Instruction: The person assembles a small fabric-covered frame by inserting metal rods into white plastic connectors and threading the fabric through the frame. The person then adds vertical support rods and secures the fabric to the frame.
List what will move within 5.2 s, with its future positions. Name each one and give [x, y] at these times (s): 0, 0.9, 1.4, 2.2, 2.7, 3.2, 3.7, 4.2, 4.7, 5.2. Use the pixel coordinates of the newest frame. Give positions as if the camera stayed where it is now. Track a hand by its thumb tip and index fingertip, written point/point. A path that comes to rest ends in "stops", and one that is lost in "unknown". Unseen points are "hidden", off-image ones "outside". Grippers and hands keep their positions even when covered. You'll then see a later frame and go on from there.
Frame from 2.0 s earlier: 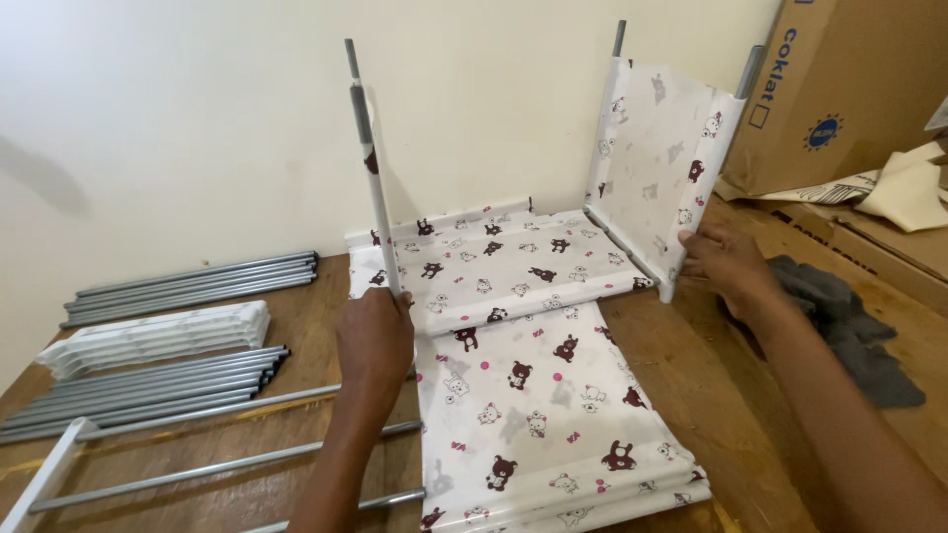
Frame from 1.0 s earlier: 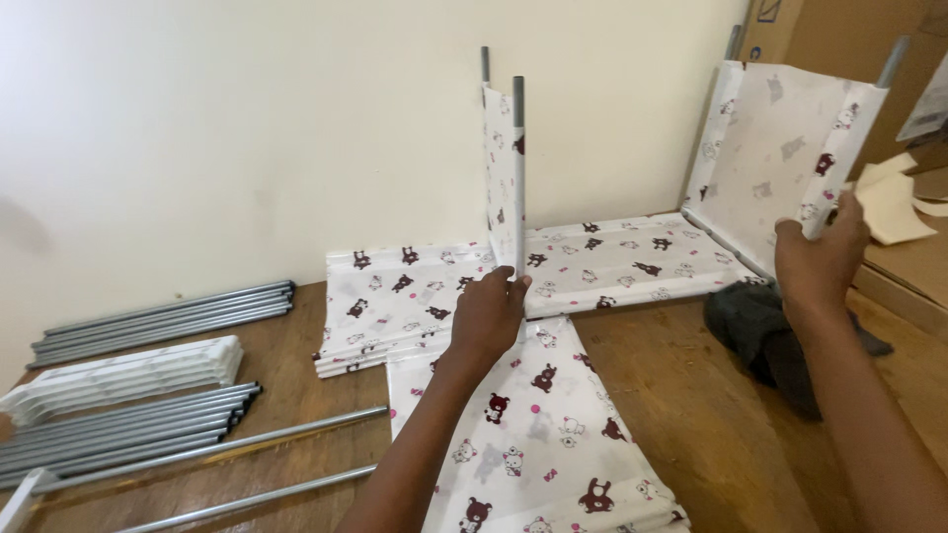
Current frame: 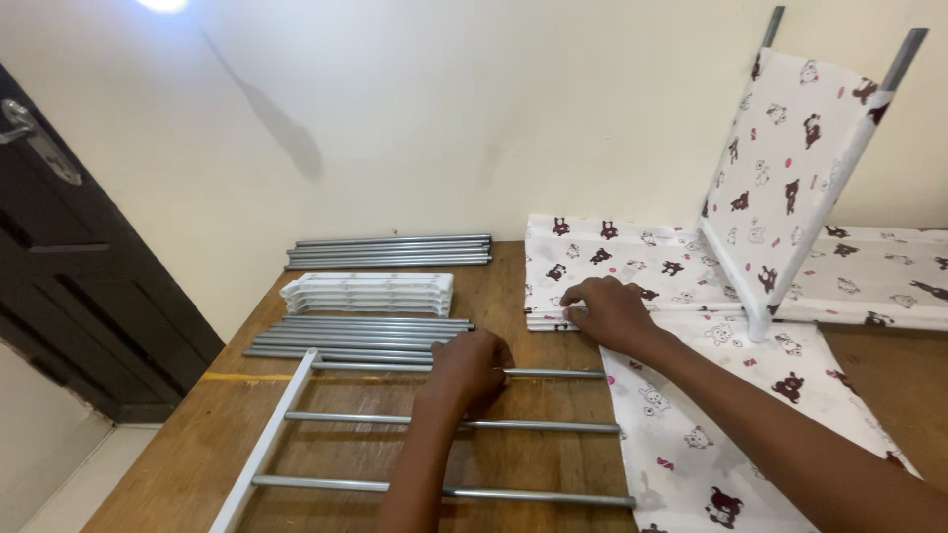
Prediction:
white connector with four metal rods attached: [422, 456] [328, 464] [315, 468] [292, 492] [287, 499] [284, 498] [285, 497] [279, 500] [281, 501] [286, 492]
bear-print fabric sheet: [630, 269] [589, 297] [582, 329] [573, 343] [569, 351] [569, 351] [569, 351] [567, 346] [571, 345] [569, 338]
stack of white plastic connectors: [369, 293] [369, 293] [369, 293] [369, 293] [354, 299] [341, 297] [375, 283] stops
left hand: [501, 378]/[503, 367] [378, 351]/[378, 344] [367, 355]/[367, 347] [350, 376]/[350, 366] [348, 383]/[359, 367] [357, 378]/[359, 364] [372, 364]/[372, 353] [404, 365]/[403, 353] [406, 347]/[405, 337] [408, 337]/[410, 327]
right hand: [569, 314]/[569, 308] [526, 318]/[524, 325] [559, 410]/[559, 406] [432, 322]/[439, 317] [402, 323]/[412, 315] [379, 319]/[386, 298] [426, 273]/[432, 261] [448, 305]/[447, 295] [448, 333]/[445, 323] [446, 318]/[447, 312]

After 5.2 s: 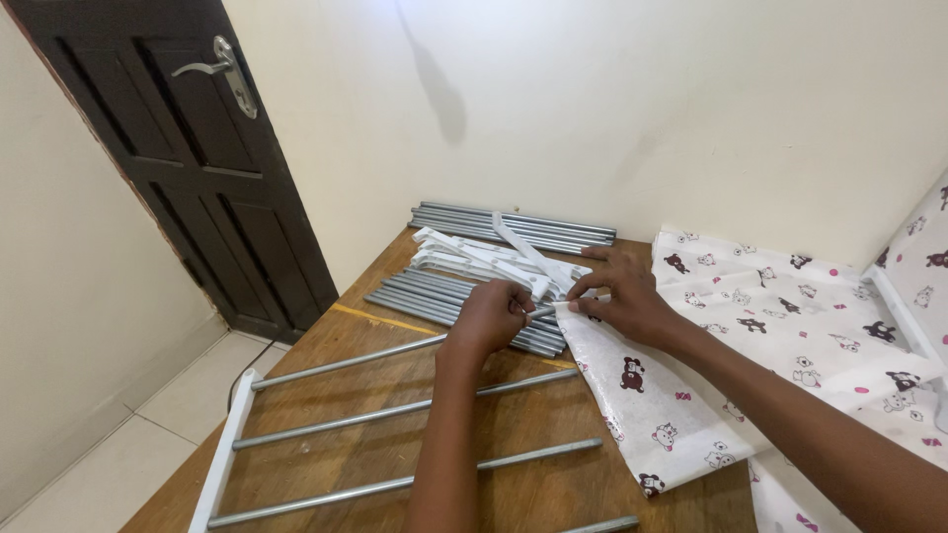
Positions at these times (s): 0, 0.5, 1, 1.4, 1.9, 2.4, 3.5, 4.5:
white connector with four metal rods attached: [400, 444] [401, 444] [412, 438] [403, 444] [409, 446] [412, 447] [401, 443] [423, 416]
bear-print fabric sheet: [718, 363] [720, 364] [724, 362] [743, 374] [740, 364] [745, 368] [721, 379] [715, 375]
left hand: [526, 320]/[529, 311] [527, 315]/[529, 305] [533, 319]/[536, 312] [565, 336]/[560, 321] outside/[598, 504] [620, 498]/[616, 475] [606, 484]/[601, 437] [248, 454]/[250, 475]
right hand: [571, 309]/[572, 303] [572, 304]/[572, 300] [577, 320]/[565, 305] [659, 437]/[640, 424] [668, 456]/[658, 465] [685, 466]/[686, 456] [632, 464]/[633, 449] [569, 375]/[596, 372]

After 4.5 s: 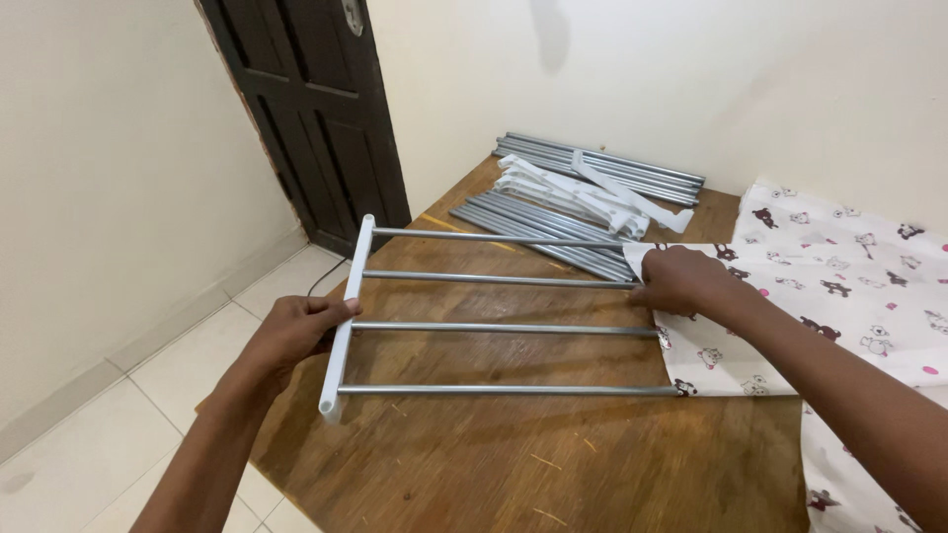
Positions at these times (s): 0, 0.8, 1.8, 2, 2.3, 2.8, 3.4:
white connector with four metal rods attached: [496, 308] [537, 246] [533, 253] [538, 252] [532, 257] [535, 248] [544, 248]
bear-print fabric sheet: [785, 314] [838, 278] [835, 296] [824, 278] [811, 281] [838, 287] [826, 306]
left hand: [357, 306]/[353, 326] [397, 237]/[403, 254] [395, 243]/[402, 262] [400, 245]/[408, 265] [399, 246]/[404, 268] [412, 234]/[420, 254] [426, 227]/[435, 249]
right hand: [634, 298]/[661, 300] [670, 252]/[710, 249] [669, 223]/[689, 224] [660, 213]/[677, 216] [666, 249]/[720, 257] [686, 284]/[722, 291] [670, 247]/[694, 243]

